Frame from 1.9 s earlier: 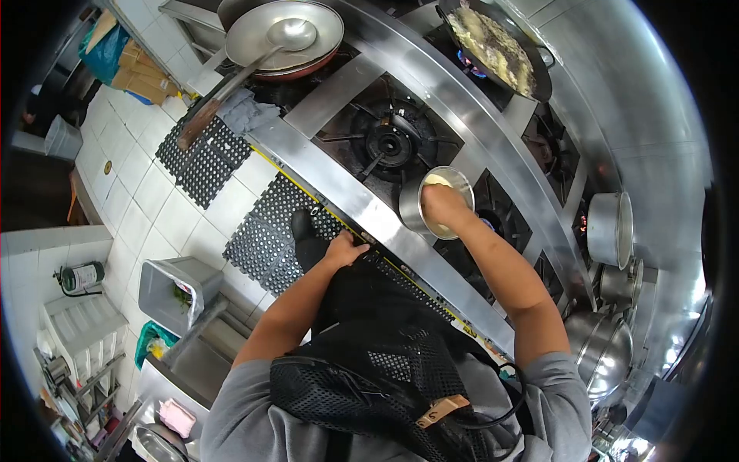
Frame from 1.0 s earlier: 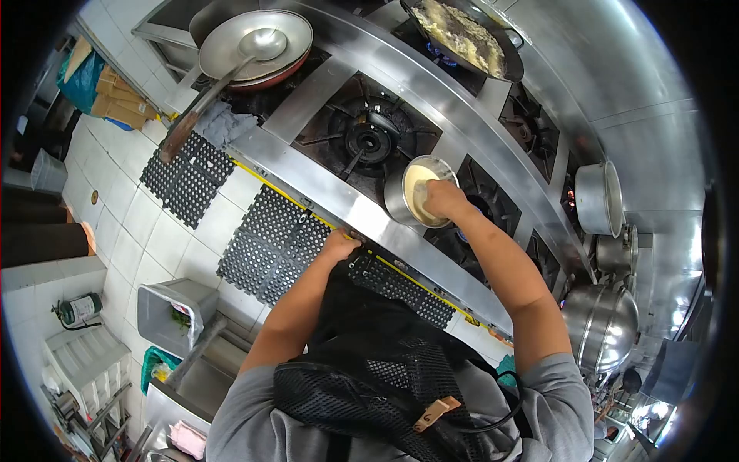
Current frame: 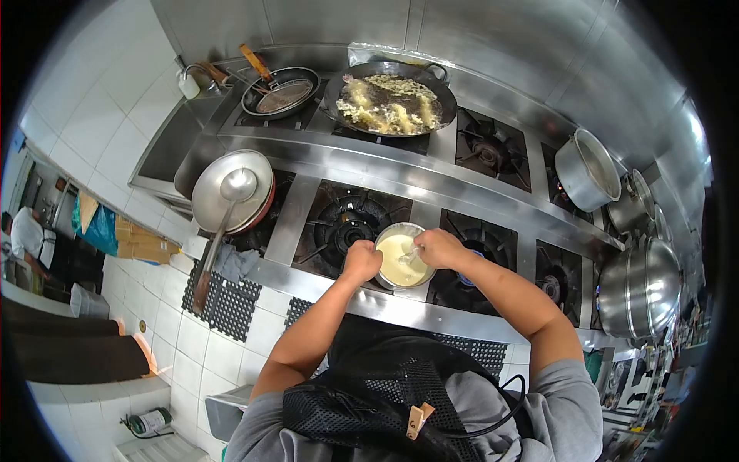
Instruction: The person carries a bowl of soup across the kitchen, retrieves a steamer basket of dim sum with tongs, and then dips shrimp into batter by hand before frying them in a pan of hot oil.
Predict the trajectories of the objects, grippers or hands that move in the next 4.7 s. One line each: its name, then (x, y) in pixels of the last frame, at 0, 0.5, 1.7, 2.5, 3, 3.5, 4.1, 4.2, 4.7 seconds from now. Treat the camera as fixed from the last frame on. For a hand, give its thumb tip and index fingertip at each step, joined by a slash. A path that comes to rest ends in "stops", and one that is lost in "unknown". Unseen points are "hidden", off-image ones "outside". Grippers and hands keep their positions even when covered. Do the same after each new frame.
steel batter pot: (404, 255) (382, 212) (362, 151) (349, 139) (347, 110) (318, 149) (324, 182) stops
battered shrimp: (408, 256) (386, 210) (351, 118) (348, 132) (360, 30) (382, 73) (381, 84) stops
left hand: (376, 249)/(374, 255) (353, 197)/(347, 204) (326, 141)/(323, 149) (317, 126)/(312, 136) (313, 104)/(310, 112) (285, 141)/(287, 145) (295, 167)/(298, 167) stops
right hand: (425, 247)/(417, 246) (400, 198)/(398, 197) (371, 93)/(365, 93) (356, 120)/(355, 119) (371, 8)/(370, 9) (394, 55)/(387, 56) (382, 64)/(375, 64) stops

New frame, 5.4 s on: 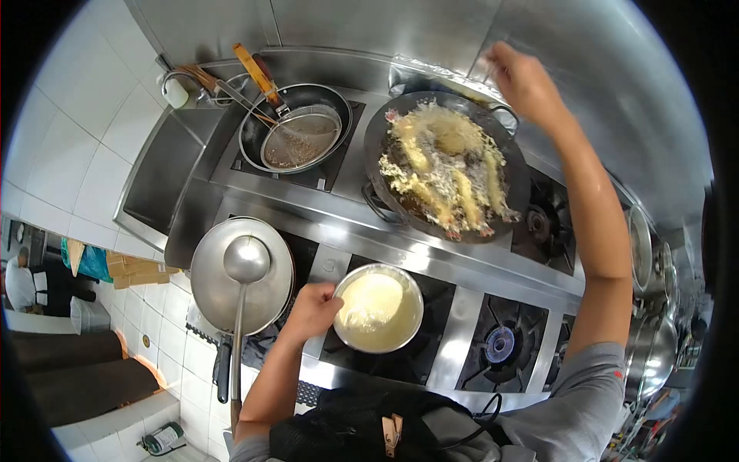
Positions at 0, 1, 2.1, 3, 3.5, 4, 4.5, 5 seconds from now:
steel batter pot: (376, 307) (423, 401) (420, 423) (417, 409) (413, 400) (408, 377) (411, 348) (421, 343)
battered shrimp: hidden hidden hidden (417, 406) (421, 406) (409, 384) (406, 356) (411, 354)
left hand: (340, 298)/(344, 298) (390, 391)/(383, 402) (389, 415)/(382, 425) (386, 404)/(376, 408) (380, 394)/(371, 400) (377, 364)/(365, 369) (382, 330)/(373, 332) (388, 325)/(382, 335)
right hand: (486, 65)/(490, 59) (411, 405)/(402, 397) (424, 429)/(422, 419) (440, 408)/(435, 398) (435, 401)/(425, 393) (419, 384)/(409, 375) (415, 357)/(409, 349) (419, 358)/(416, 350)

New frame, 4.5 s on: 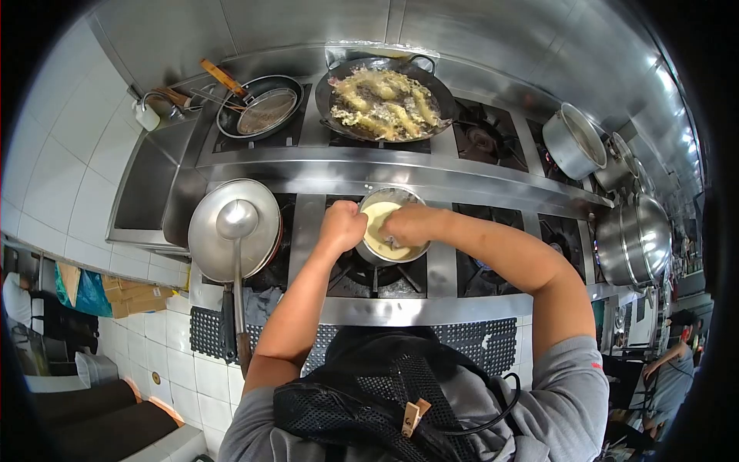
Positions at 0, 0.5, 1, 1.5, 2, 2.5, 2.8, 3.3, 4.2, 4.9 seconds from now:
steel batter pot: (391, 226) (398, 216) (397, 198) (392, 209) (392, 205) (400, 210) (396, 214) (389, 198) (389, 175) (385, 169)
battered shrimp: (391, 241) (394, 233) (398, 195) (393, 222) (402, 202) (390, 237) (394, 225) (402, 199) hidden (394, 142)
left hand: (361, 214)/(355, 222) (364, 205)/(362, 217) (360, 190)/(357, 202) (357, 199)/(351, 212) (356, 196)/(351, 209) (365, 200)/(356, 211) (363, 205)/(354, 215) (353, 192)/(351, 204) (354, 176)/(353, 189) (348, 171)/(348, 184)
right hand: (400, 239)/(392, 236) (402, 234)/(397, 229) (417, 175)/(409, 170) (402, 224)/(400, 216) (423, 186)/(418, 174) (402, 235)/(400, 232) (399, 239)/(396, 239) (413, 187)/(408, 187) (383, 197)/(381, 195) (409, 124)/(397, 120)

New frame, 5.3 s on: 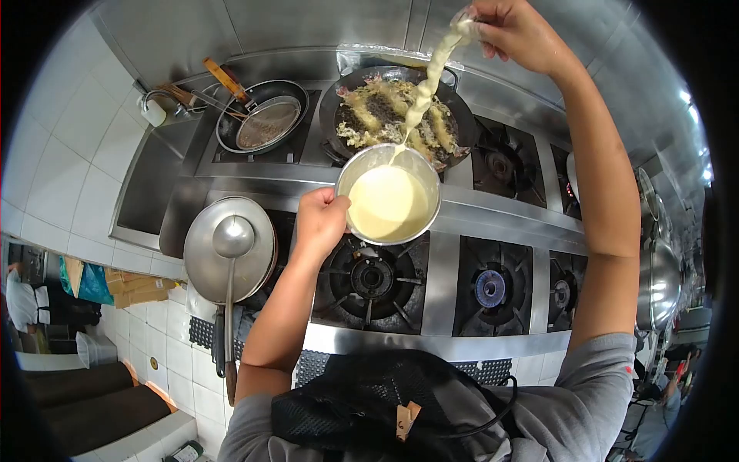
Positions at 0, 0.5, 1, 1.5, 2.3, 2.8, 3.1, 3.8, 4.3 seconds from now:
steel batter pot: (388, 194) (356, 227) (350, 241) (345, 248) (368, 250) (390, 253) (384, 235) (325, 171) (288, 173)
battered shrimp: (431, 80) (428, 92) (416, 95) (418, 96) (428, 103) (428, 103) (428, 103) hidden hidden
left hand: (345, 196)/(346, 208) (320, 226)/(320, 232) (315, 232)/(315, 233) (312, 239)/(315, 236) (331, 245)/(328, 253) (352, 240)/(349, 254) (345, 220)/(345, 231) (284, 170)/(285, 182) (248, 177)/(252, 186)
right hand: (470, 34)/(460, 34) (437, 74)/(430, 71) (417, 74)/(411, 73) (418, 72)/(414, 68) (411, 137)/(407, 129) (392, 269)/(376, 254) (386, 253)/(377, 242) (416, 98)/(403, 88) (394, 107)/(388, 103)

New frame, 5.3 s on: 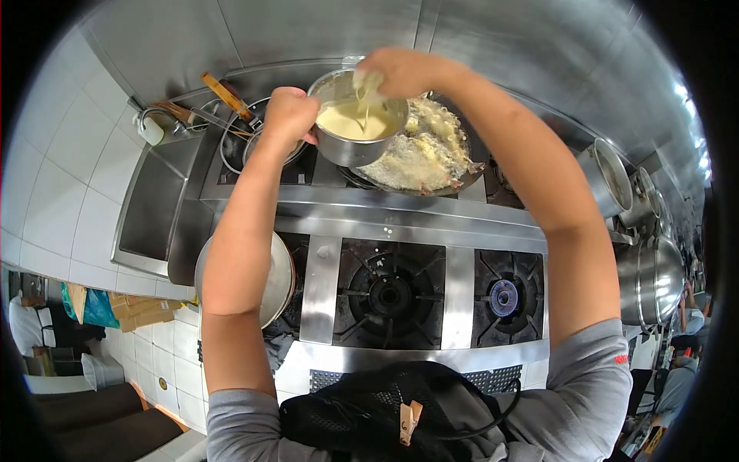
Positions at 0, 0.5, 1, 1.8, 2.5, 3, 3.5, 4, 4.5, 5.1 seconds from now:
steel batter pot: (357, 117) (310, 102) (326, 108) (391, 120) (352, 120) (387, 125) (409, 130) (364, 116) (358, 123) (409, 131)
left hand: (318, 100)/(318, 107) (274, 90)/(274, 96) (287, 93)/(289, 100) (353, 101)/(353, 108) (319, 103)/(319, 109) (351, 104)/(351, 113) (371, 107)/(369, 119) (328, 100)/(329, 109) (323, 105)/(325, 115) (376, 107)/(373, 118)
right hand: (381, 90)/(365, 82) (411, 112)/(401, 107) (412, 92)/(403, 87) (421, 93)/(405, 80) (453, 94)/(439, 85) (412, 107)/(397, 95) (419, 136)/(402, 124) (472, 89)/(457, 83) (463, 91)/(451, 86) (408, 146)/(398, 135)

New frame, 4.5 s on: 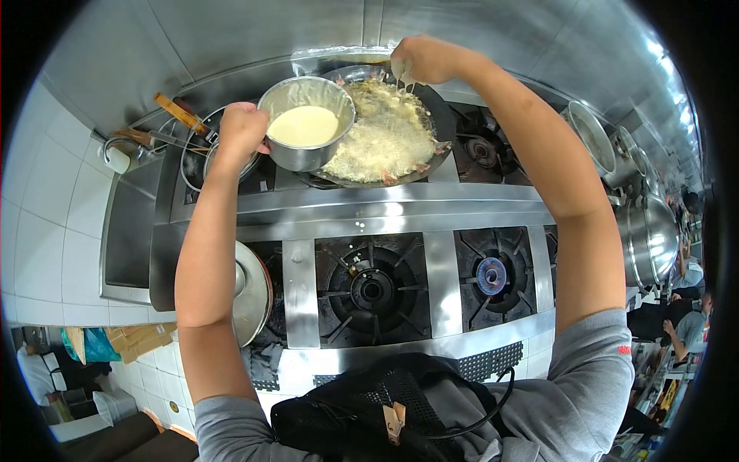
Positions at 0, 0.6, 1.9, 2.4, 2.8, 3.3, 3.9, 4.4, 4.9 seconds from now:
steel batter pot: (305, 122) (359, 121) (311, 121) (330, 120) (369, 120) (345, 114) (302, 119) (319, 116) (331, 117)
left hand: (265, 110)/(269, 120) (319, 103)/(317, 114) (275, 111)/(276, 118) (292, 109)/(294, 118) (333, 104)/(334, 114) (308, 100)/(309, 107) (264, 110)/(267, 117) (280, 106)/(283, 114) (288, 104)/(289, 114)
right hand: (414, 69)/(400, 66) (361, 137)/(350, 127) (436, 64)/(426, 63) (409, 58)/(402, 50) (377, 142)/(365, 128) (433, 48)/(412, 40) (434, 53)/(421, 49) (385, 64)/(376, 58) (332, 118)/(318, 108)

